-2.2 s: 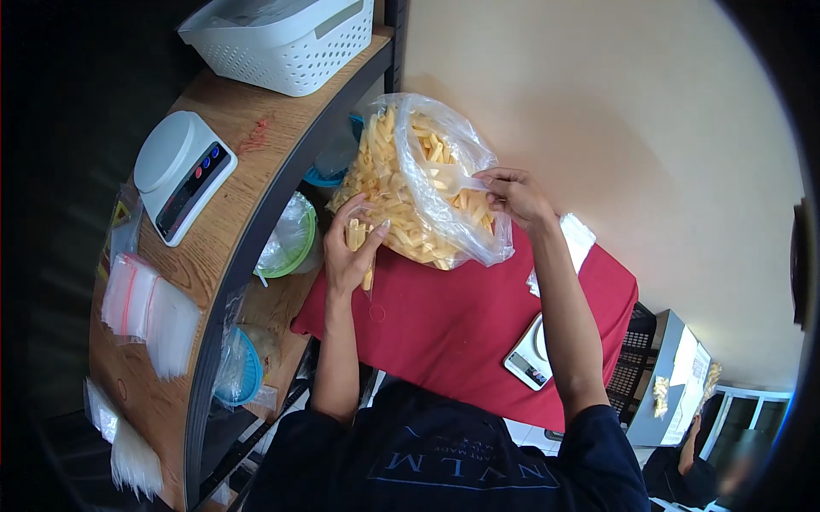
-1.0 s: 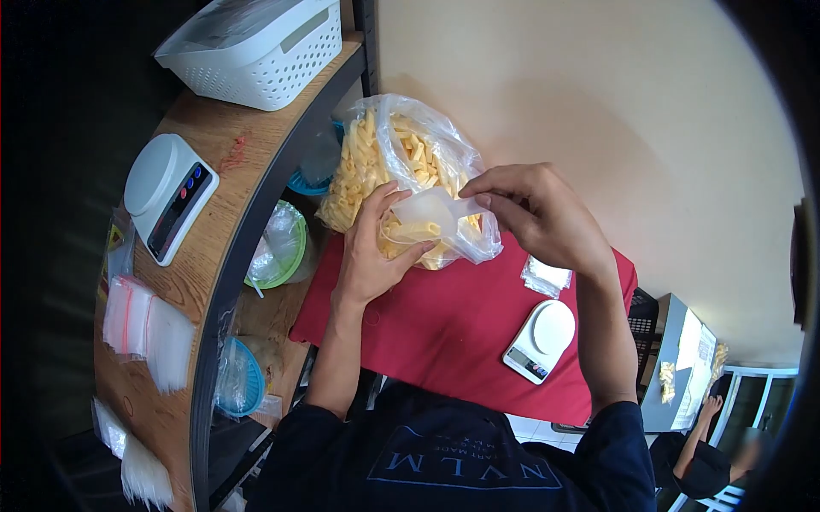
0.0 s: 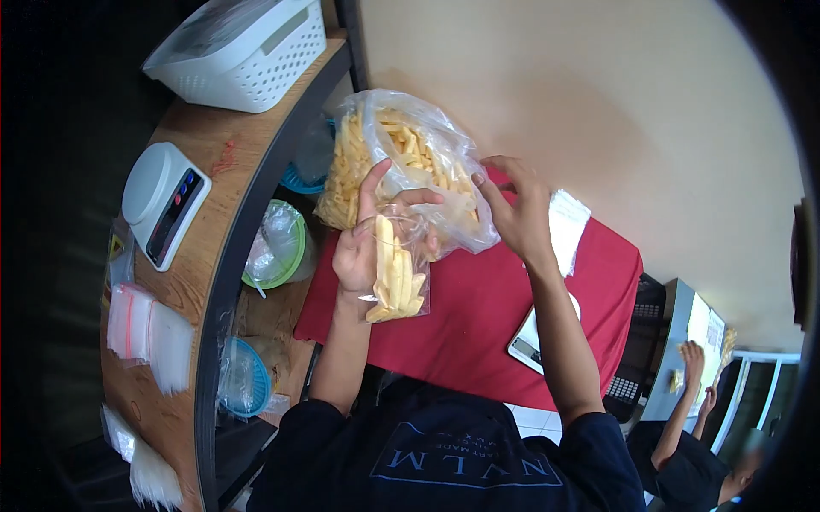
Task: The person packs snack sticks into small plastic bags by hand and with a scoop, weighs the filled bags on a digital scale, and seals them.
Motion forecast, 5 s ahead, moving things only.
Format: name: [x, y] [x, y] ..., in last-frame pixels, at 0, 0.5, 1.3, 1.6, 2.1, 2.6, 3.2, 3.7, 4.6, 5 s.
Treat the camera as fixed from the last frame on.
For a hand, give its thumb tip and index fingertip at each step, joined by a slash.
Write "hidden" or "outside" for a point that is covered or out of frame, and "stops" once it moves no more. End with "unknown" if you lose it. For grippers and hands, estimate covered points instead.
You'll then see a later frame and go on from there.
small clear zip bag of snack sticks: [398, 268] [507, 301] [583, 352] [592, 368] [597, 369] [597, 363] [601, 371] [591, 376] [549, 305] [550, 306]
left hand: [354, 221]/[389, 159] [538, 275]/[561, 237] [638, 339]/[631, 336] [639, 362]/[635, 353] [649, 353]/[648, 350] [636, 356]/[635, 352] [647, 376]/[649, 365] [642, 372]/[640, 367] [507, 315]/[502, 330] [444, 334]/[428, 314]
right hand: [481, 177]/[488, 164] [568, 297]/[571, 285] [620, 369]/[628, 332] [629, 381]/[630, 350] [633, 382]/[635, 355] [636, 378]/[639, 360] [642, 377]/[636, 373] [632, 382]/[628, 380] [598, 314]/[603, 308] [623, 365]/[630, 365]

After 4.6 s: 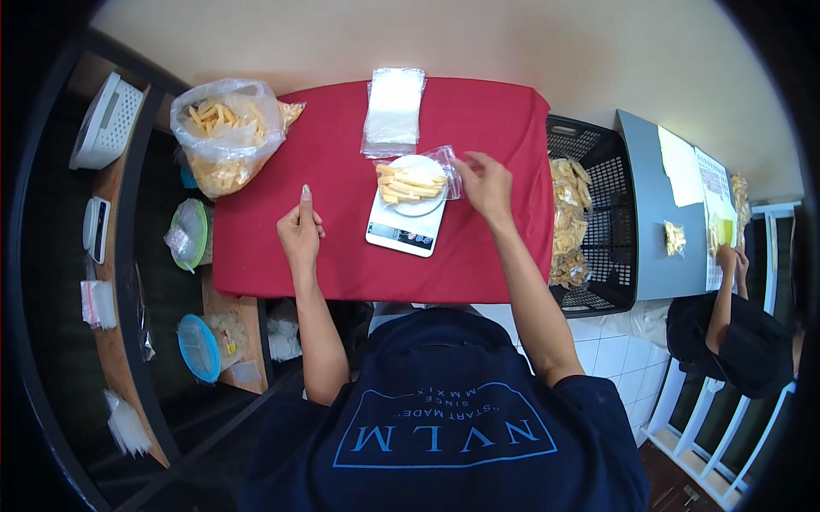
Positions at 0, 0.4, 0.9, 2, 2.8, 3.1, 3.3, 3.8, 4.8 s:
small clear zip bag of snack sticks: [416, 180] [419, 182] [419, 182] [415, 181] [491, 213] [492, 221] [496, 230] [506, 240] [473, 215]
left hand: [308, 197]/[318, 215] [282, 241]/[262, 228] [273, 265]/[245, 276] [356, 156]/[355, 148] [512, 171]/[515, 172] [520, 185]/[521, 186] [528, 199]/[528, 197] [548, 203]/[543, 205] [533, 178]/[527, 193]
right hand: [455, 161]/[470, 154] [546, 218]/[562, 219] [551, 250]/[552, 249] [454, 192]/[453, 193] [541, 222]/[537, 222] [543, 235]/[541, 234] [546, 227]/[544, 223] [548, 220]/[551, 220] [579, 268]/[589, 264]

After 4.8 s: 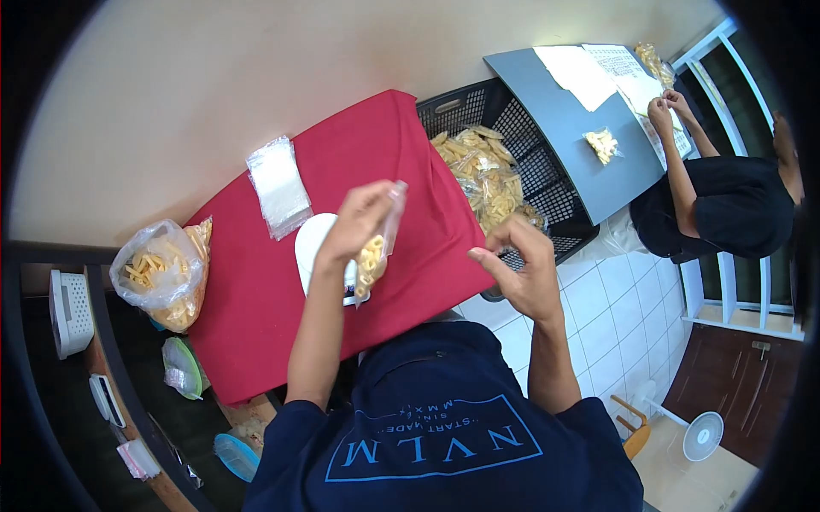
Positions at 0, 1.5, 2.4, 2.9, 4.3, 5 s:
small clear zip bag of snack sticks: [377, 248] [482, 172] hidden hidden hidden hidden
small clear zip bag: hidden [276, 179] [263, 183] [299, 232] [334, 236] [238, 326]
left hand: [397, 193]/[400, 210] [262, 207]/[257, 215] [237, 179]/[235, 177] [281, 208]/[282, 207] [294, 272]/[279, 237] [259, 360]/[237, 284]
right hand: [479, 255]/[488, 245] [479, 151]/[477, 156] [525, 192]/[523, 206] [319, 205]/[314, 176] [383, 247]/[390, 236] [239, 336]/[229, 329]

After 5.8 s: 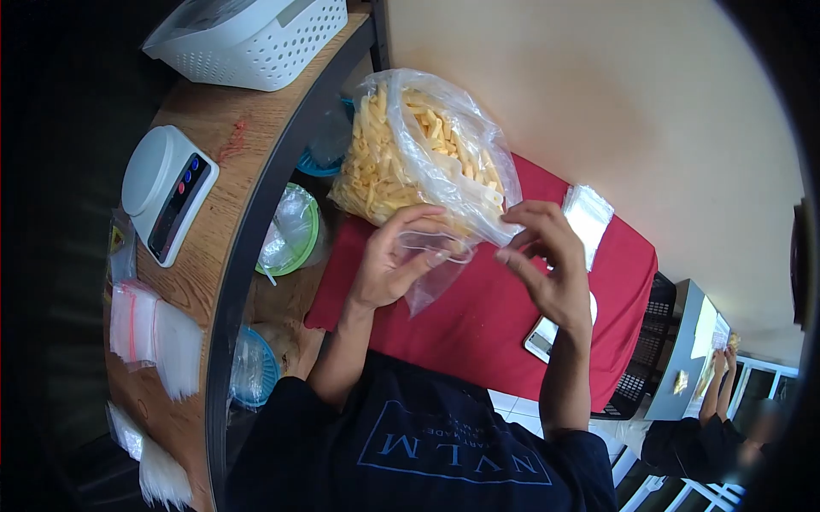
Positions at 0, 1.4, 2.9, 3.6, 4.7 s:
translucent plastic scoop: [470, 192] hidden hidden [438, 149] [458, 165]
small clear zip bag: [432, 266] [382, 258] [371, 242] [357, 210] [399, 205]
left hand: [439, 259]/[438, 211] [382, 243]/[375, 217] [368, 231]/[356, 194] [368, 193]/[354, 158] [424, 218]/[397, 154]
right hand: [499, 255]/[507, 228] [442, 135]/[436, 134] [437, 172]/[423, 171] [462, 150]/[451, 147] [514, 157]/[502, 158]

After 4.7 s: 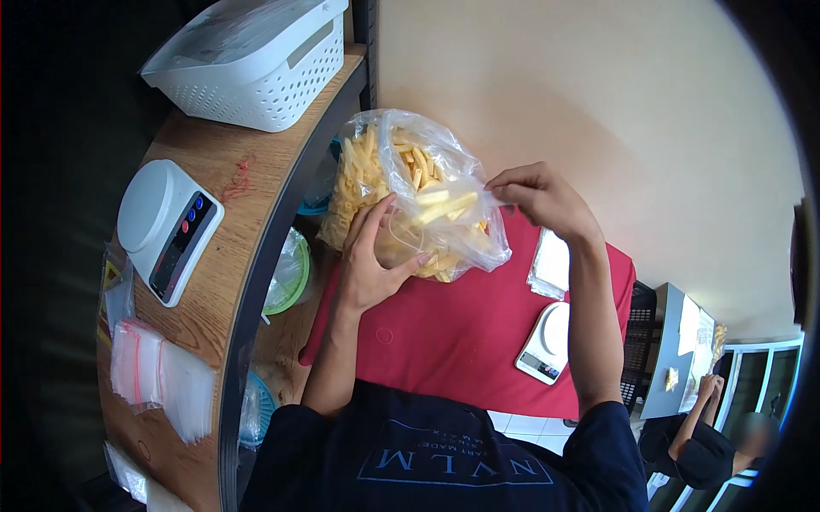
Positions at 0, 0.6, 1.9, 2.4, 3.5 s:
translucent plastic scoop: [451, 204] [414, 254] hidden hidden hidden
small clear zip bag: [398, 243] [395, 281] [354, 263] [354, 256] [348, 251]
left hand: [422, 254]/[395, 195] [428, 281]/[417, 238] [326, 242]/[335, 211] [329, 240]/[335, 205] [316, 233]/[328, 199]
right hand: [502, 194]/[491, 195] [464, 252]/[445, 242] [408, 185]/[403, 186] [406, 192]/[400, 190] [402, 202]/[391, 200]

